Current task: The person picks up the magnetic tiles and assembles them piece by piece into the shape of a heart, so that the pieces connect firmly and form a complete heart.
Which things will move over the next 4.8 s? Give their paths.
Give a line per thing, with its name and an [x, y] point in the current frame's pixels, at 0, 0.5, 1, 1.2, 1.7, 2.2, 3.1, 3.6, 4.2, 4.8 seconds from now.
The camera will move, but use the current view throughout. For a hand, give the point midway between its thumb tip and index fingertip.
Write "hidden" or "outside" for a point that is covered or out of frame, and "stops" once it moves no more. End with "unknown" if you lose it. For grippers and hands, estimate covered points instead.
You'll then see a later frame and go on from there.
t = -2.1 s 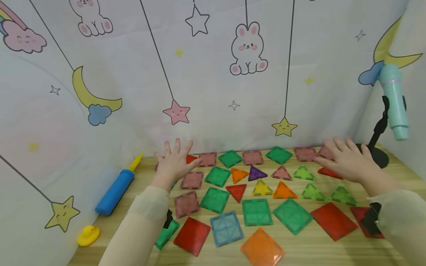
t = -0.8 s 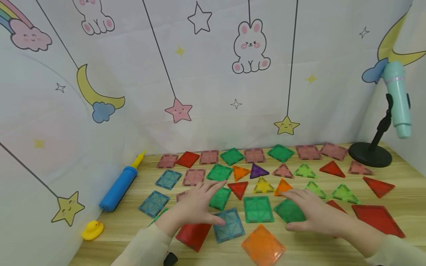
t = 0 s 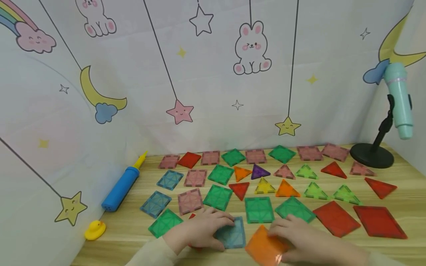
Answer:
light blue square magnetic tile: [230, 233] [235, 247] [235, 250] [234, 249] [234, 250] [234, 250] [233, 253] stops
green square magnetic tile: [259, 210] [259, 210] [258, 215] [260, 220] [261, 220] [262, 220] [261, 226] stops
green square magnetic tile: [218, 197] [218, 197] [218, 197] [218, 197] [221, 202] [235, 220] [234, 225] [234, 224] [235, 229] [235, 229]
green square magnetic tile: [295, 211] [295, 211] [295, 211] [295, 211] [295, 211] [295, 211] [288, 214] [279, 215] stops
left hand: [227, 234] [231, 248] [230, 252] [228, 237] [222, 220] [232, 238] [229, 240] [229, 239] [229, 231] [228, 232]
right hand: [266, 244] [259, 233] [259, 218] [261, 223] [262, 227] [264, 226] [280, 213] [270, 211] [268, 211] [295, 207]

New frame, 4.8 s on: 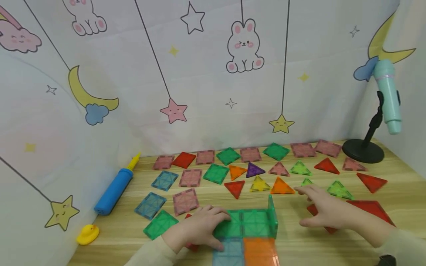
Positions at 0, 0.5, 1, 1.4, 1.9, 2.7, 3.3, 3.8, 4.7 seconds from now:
red square magnetic tile: [322, 217] [317, 218] [304, 226] [292, 244] [282, 246] stops
red square magnetic tile: [371, 211] [371, 211] [371, 211] [371, 211] [371, 211] [342, 222] [311, 213] [293, 204] [284, 199]
left hand: [224, 231] [227, 229] [256, 199] [271, 204] [271, 208] [270, 206] [269, 214] [267, 223] [268, 227]
right hand: [290, 204] [300, 219] [289, 219] [281, 234] [284, 222] [336, 225] [306, 214] [290, 194] [285, 188]

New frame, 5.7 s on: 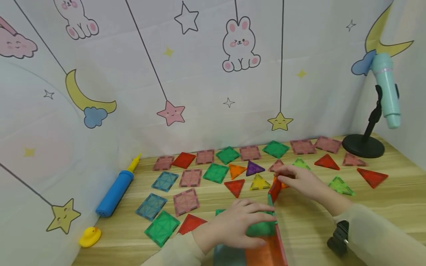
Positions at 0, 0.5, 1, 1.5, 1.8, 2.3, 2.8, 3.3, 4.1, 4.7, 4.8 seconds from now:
red square magnetic tile: [276, 189] [268, 192] [261, 191] [261, 195] [257, 197] [255, 199] stops
red square magnetic tile: [191, 224] [191, 224] [191, 224] [191, 224] [191, 224] [191, 224] [191, 224] [191, 224] [195, 236] [199, 235] [199, 234]
left hand: [266, 228] [268, 231] [268, 230] [269, 230] [267, 230] [265, 228] [248, 212] [230, 207] [198, 234] stops
right hand: [270, 173] [257, 176] [249, 181] [248, 184] [248, 187] [258, 188] [266, 195] [262, 194] stops

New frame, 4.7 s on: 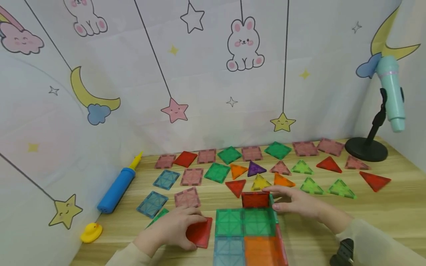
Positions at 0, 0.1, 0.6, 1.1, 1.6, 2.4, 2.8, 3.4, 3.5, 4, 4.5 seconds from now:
red square magnetic tile: [200, 232] [200, 231] [203, 207] [222, 200] [228, 200] stops
pink square magnetic tile: [187, 198] [187, 198] [187, 198] [187, 198] [187, 198] [195, 204] [199, 204] [212, 216] stops
green square magnetic tile: [159, 216] [159, 216] [159, 216] [159, 216] [159, 216] [159, 216] [159, 216] [159, 216] [159, 216] [166, 227] [175, 232]
left hand: [200, 232] [200, 231] [200, 204] [221, 193] [216, 191] [197, 202] [201, 200] [209, 204] [208, 203] [176, 218] [188, 221]

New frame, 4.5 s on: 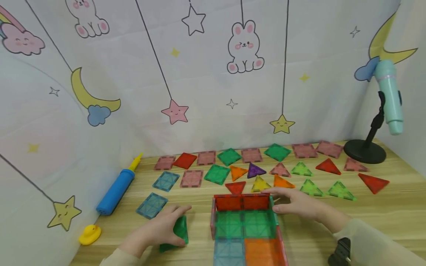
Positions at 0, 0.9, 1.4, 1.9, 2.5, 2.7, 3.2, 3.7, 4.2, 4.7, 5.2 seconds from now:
green square magnetic tile: [176, 233] [198, 242] [205, 245] [210, 248] stops
blue square magnetic tile: [152, 205] [152, 205] [152, 205] [152, 205] [152, 205] [155, 203] [159, 211] [181, 201] [222, 196] [234, 216] [228, 246]
left hand: [188, 223] [199, 224] [205, 228] [206, 228] [167, 197] [160, 196] [161, 201] [186, 195] [226, 189] [226, 193] [216, 226]
right hand: [263, 196] [263, 197] [263, 196] [263, 197] [263, 197] [262, 197] [263, 196] [262, 188] [241, 189] [242, 200] [240, 223]

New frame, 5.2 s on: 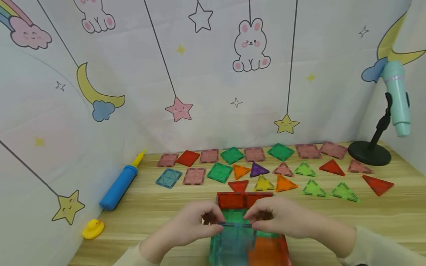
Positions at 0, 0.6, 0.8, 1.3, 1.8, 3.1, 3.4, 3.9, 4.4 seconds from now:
blue square magnetic tile: [236, 242] [231, 258] [231, 259] [231, 260] [227, 262] hidden hidden hidden hidden
blue square magnetic tile: [169, 178] [169, 178] [169, 178] [169, 178] [169, 178] [170, 183] [167, 189] [191, 183] [244, 214]
left hand: [220, 223] [214, 250] [215, 253] [214, 255] [213, 257] [171, 190] [165, 191] [188, 184] [236, 212]
right hand: [245, 221] [239, 250] [238, 252] [237, 255] [235, 259] [260, 205] [260, 204] [260, 195] [251, 187]

